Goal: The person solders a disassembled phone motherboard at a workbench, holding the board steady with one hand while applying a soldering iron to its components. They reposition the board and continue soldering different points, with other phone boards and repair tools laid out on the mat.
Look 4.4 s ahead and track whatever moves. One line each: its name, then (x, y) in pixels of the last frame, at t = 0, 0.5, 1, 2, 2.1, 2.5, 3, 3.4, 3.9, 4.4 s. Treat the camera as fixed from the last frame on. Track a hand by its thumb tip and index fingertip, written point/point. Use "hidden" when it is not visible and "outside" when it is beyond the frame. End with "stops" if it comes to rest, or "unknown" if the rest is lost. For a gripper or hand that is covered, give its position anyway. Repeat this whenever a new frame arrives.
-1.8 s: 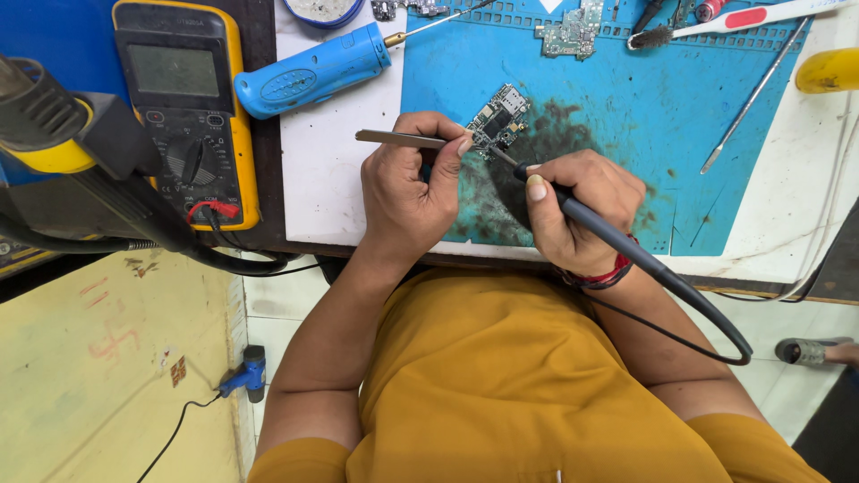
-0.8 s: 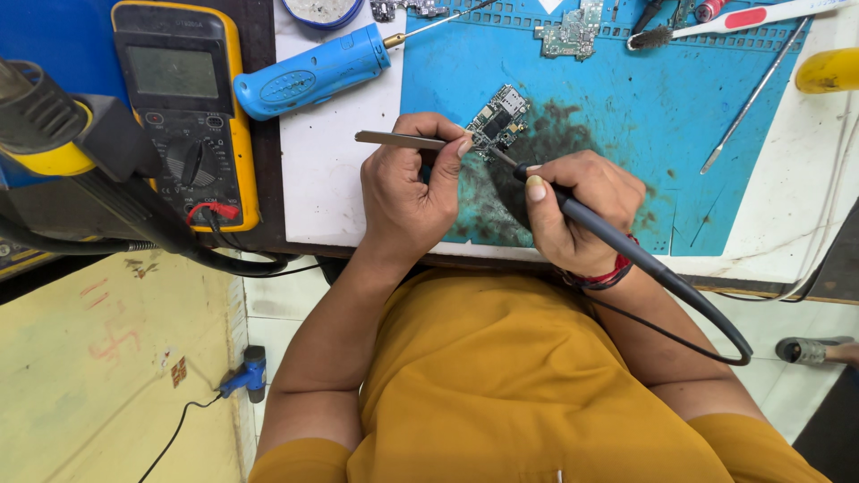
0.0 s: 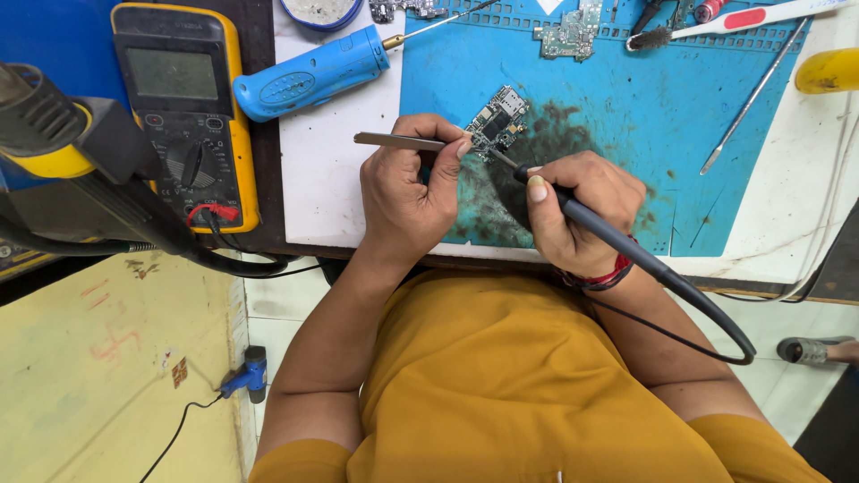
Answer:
small dark phone motherboard: (495, 123) (494, 124) (489, 124) (485, 137) stops
dark grey corded soldering iron: (587, 219) (585, 215) (525, 170) (568, 234) stops
flat metal tweezers: (408, 142) (406, 140) (397, 208) (403, 155) stops
left hand: (465, 137)/(454, 137) (463, 137)/(452, 135) (441, 181)/(429, 173) (456, 150)/(443, 144) (456, 149)/(446, 146) stops
right hand: (536, 171)/(544, 179) (541, 170)/(546, 158) (487, 167)/(510, 107) (522, 190)/(533, 195) stops

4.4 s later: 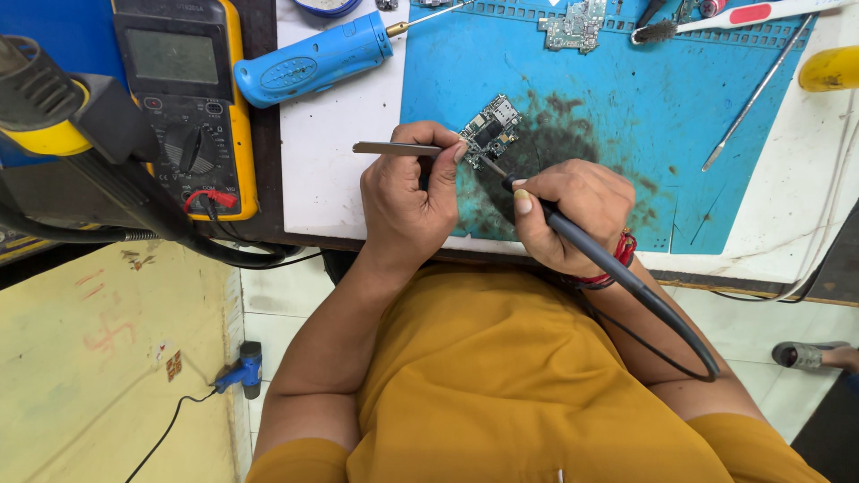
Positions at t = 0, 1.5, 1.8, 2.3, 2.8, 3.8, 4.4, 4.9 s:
dark grey corded soldering iron: (566, 228) (565, 230) (569, 218) (544, 187) (587, 219) stops
flat metal tweezers: (405, 149) (404, 150) (387, 154) (404, 149) (411, 154) stops
right hand: (521, 184)/(531, 188) (521, 185)/(530, 189) (529, 176)/(532, 160) (521, 155)/(532, 121) (546, 175)/(552, 184) stops

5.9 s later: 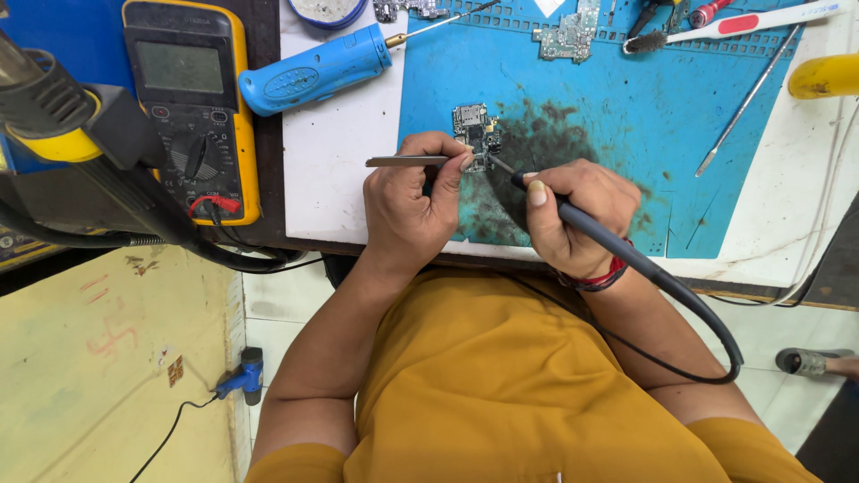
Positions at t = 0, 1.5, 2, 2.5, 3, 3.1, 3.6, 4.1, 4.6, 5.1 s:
dark grey corded soldering iron: (578, 221) (582, 224) (582, 225) (583, 225) (585, 225) (581, 225) (581, 225) (582, 223) (591, 223) (512, 187)
right hand: (538, 176)/(545, 185) (540, 176)/(547, 188) (540, 178)/(547, 190) (541, 178)/(549, 190) (542, 179)/(549, 189) (540, 178)/(548, 189) (540, 177)/(548, 189) (540, 176)/(548, 188) (546, 174)/(550, 176) (495, 182)/(495, 129)

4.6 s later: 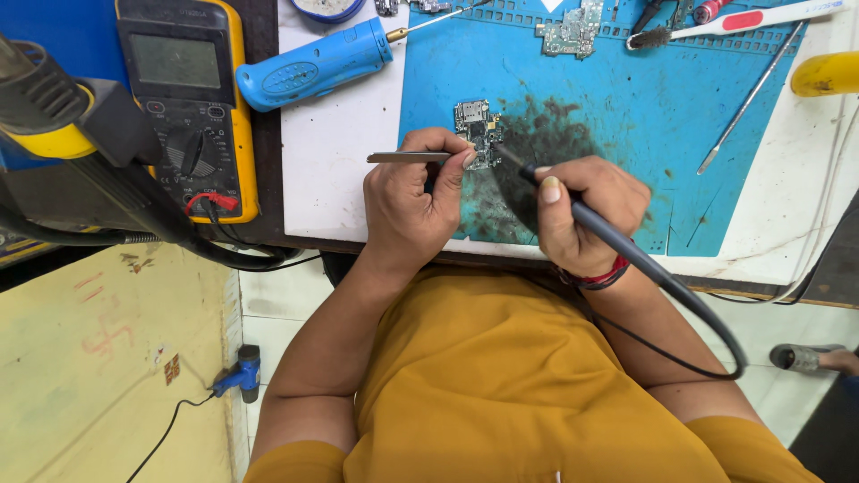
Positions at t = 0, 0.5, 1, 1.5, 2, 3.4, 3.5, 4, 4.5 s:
dark grey corded soldering iron: (592, 221) (512, 185) (566, 182) (581, 227) (571, 227) (580, 200) (577, 199) (582, 237) (581, 237)
right hand: (548, 171)/(551, 173) (495, 179)/(496, 125) (541, 155)/(572, 131) (538, 185)/(545, 188) (528, 185)/(539, 188) (545, 173)/(567, 155) (543, 171)/(564, 155) (533, 194)/(543, 193) (530, 195)/(540, 196)

